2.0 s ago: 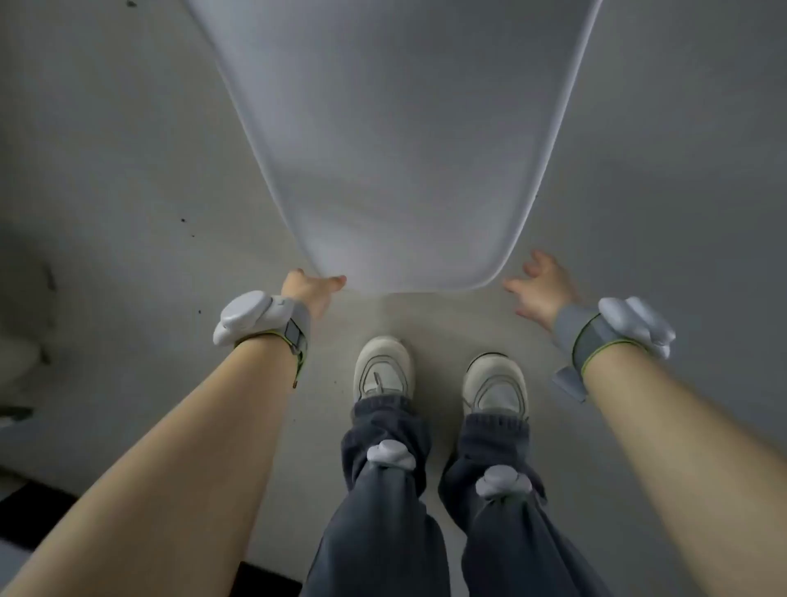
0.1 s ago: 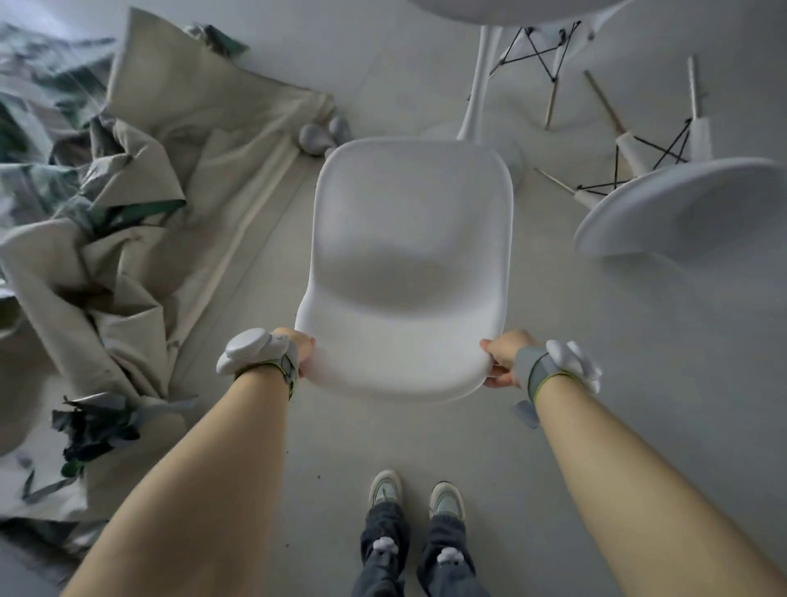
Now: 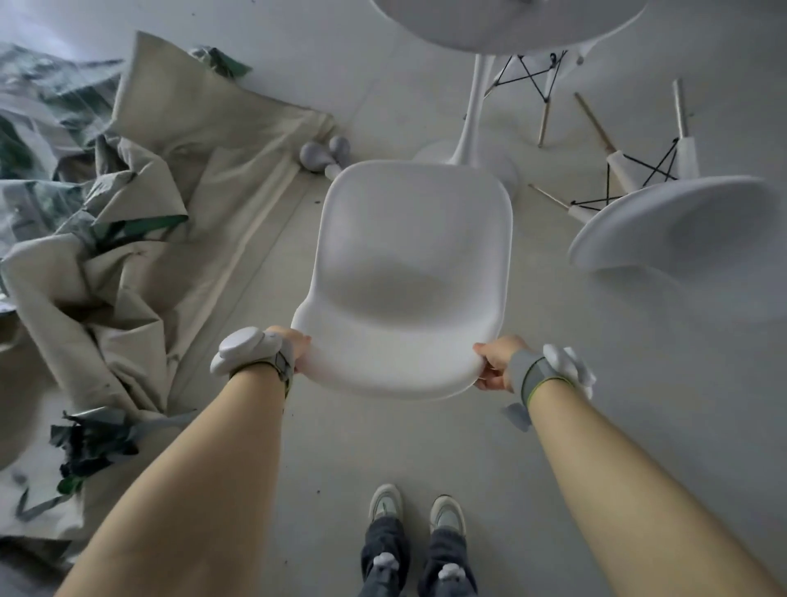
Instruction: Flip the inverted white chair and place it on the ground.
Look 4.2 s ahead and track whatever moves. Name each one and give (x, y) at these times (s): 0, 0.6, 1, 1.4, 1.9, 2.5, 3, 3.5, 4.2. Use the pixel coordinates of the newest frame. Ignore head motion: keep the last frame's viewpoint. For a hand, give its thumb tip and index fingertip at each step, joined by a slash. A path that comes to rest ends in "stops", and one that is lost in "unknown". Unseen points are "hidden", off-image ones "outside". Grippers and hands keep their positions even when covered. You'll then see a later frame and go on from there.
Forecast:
white chair with wooden legs: (409, 277) (412, 207) (411, 196) (404, 198) (401, 196) (445, 187) stops
left hand: (307, 337)/(303, 342) (356, 221)/(331, 215) (360, 199)/(359, 195) (324, 200)/(319, 199) (325, 198)/(311, 197) (417, 11)/outside outside unknown
right hand: (473, 353)/(477, 357) (470, 223)/(467, 229) (457, 203)/(459, 204) (422, 214)/(424, 215) (423, 216)/(422, 221) outside outside unknown

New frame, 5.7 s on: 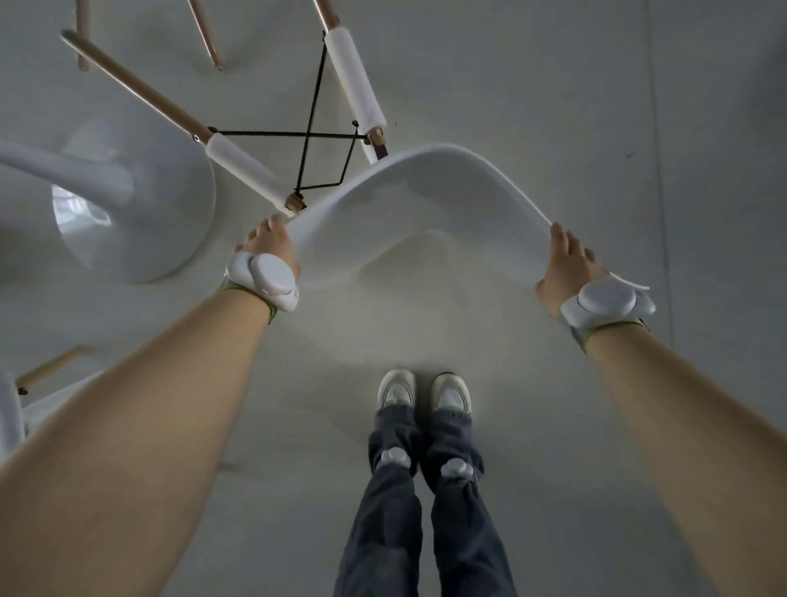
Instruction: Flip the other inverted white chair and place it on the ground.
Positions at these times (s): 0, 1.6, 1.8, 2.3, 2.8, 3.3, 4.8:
white chair with wooden legs: (400, 203) (354, 234) (311, 218) (260, 214) (272, 191) (103, 214) hidden
left hand: (288, 260)/(272, 223) (111, 193)/(124, 139) (145, 115)/(154, 105) (382, 57)/(395, 80) (308, 24)/(319, 4) (338, 33)/(339, 26) (416, 173)/(416, 167)
right hand: (552, 273)/(561, 221) (656, 271)/(635, 256) (619, 182)/(597, 177) (474, 34)/(473, 54) (737, 154)/(736, 127) (652, 191)/(673, 189) outside

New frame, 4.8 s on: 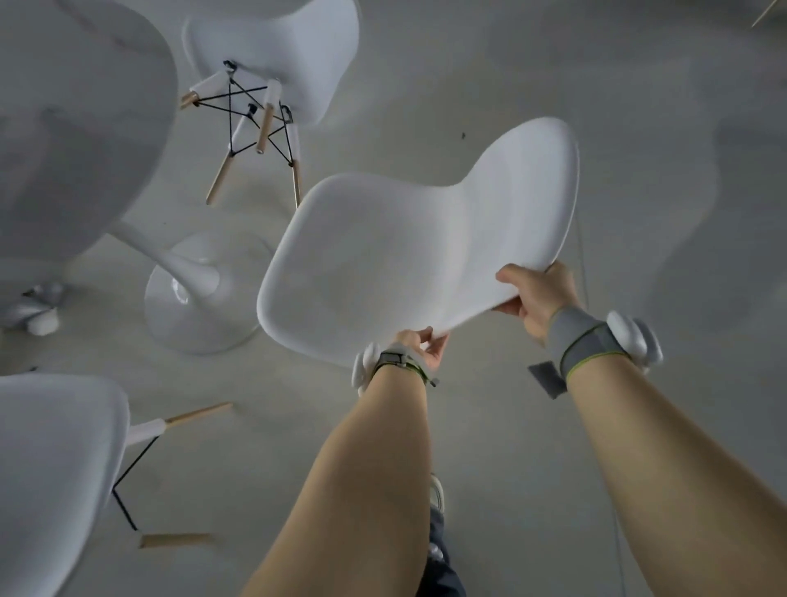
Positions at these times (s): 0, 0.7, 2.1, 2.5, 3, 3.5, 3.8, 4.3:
white chair with wooden legs: (412, 259) (349, 282) (295, 301) stops
left hand: (437, 335)/(436, 331) (404, 355)/(403, 354) (372, 168)/(348, 151) outside unknown
right hand: (495, 272)/(498, 255) (441, 284)/(443, 268) (517, 113)/(522, 84) outside unknown

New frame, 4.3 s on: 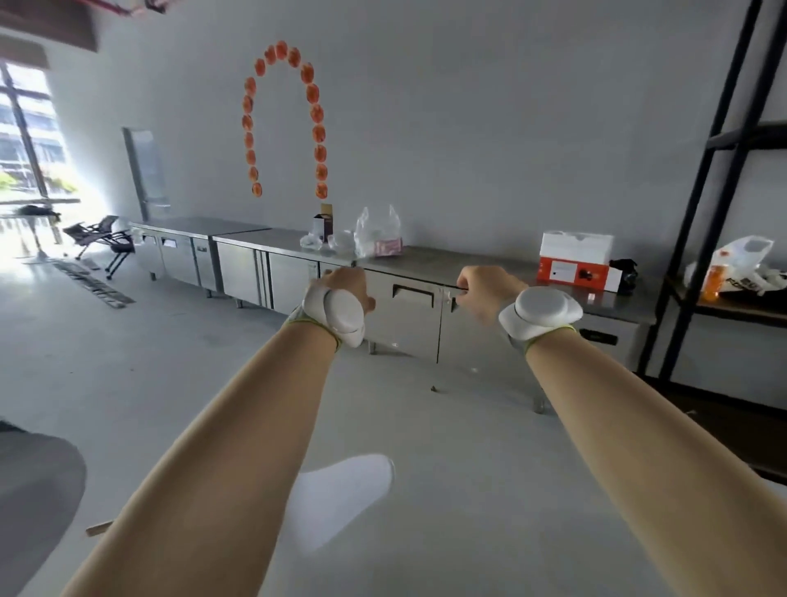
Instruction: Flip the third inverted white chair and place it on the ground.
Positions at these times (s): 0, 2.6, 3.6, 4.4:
white chair with wooden legs: (314, 511) (265, 562) (253, 533) (202, 509)
left hand: (371, 298)/(357, 283) (308, 470)/(301, 485) (289, 462)/(292, 452) (269, 442)/(273, 433)
right hand: (463, 292)/(459, 294) (358, 448)/(357, 455) (335, 424)/(337, 422) (274, 392)/(272, 385)

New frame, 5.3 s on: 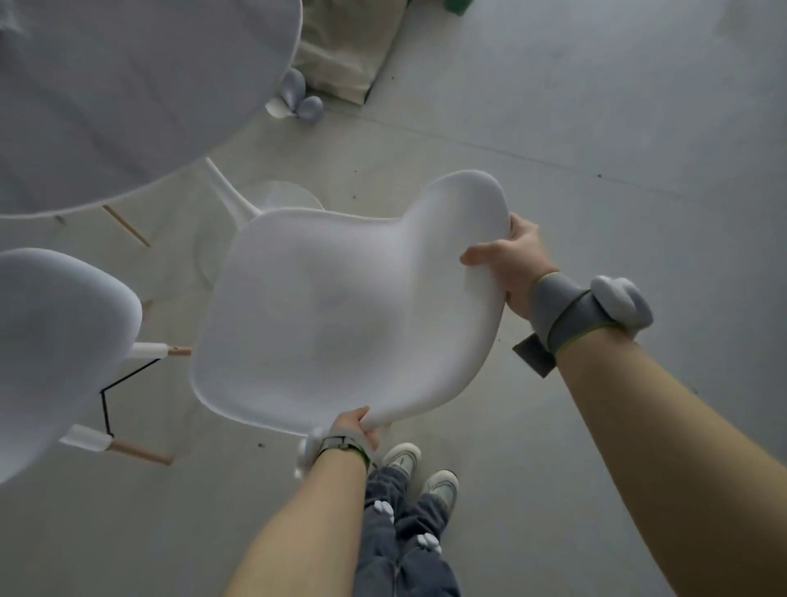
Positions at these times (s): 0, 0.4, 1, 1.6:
white chair with wooden legs: (357, 314) (388, 266) (405, 241) (399, 236)
left hand: (371, 416)/(366, 409) (377, 363)/(375, 350) (420, 334)/(421, 325) (425, 316)/(423, 315)
right hand: (462, 259)/(468, 227) (506, 218)/(519, 190) (512, 221)/(523, 192) (532, 211)/(578, 171)

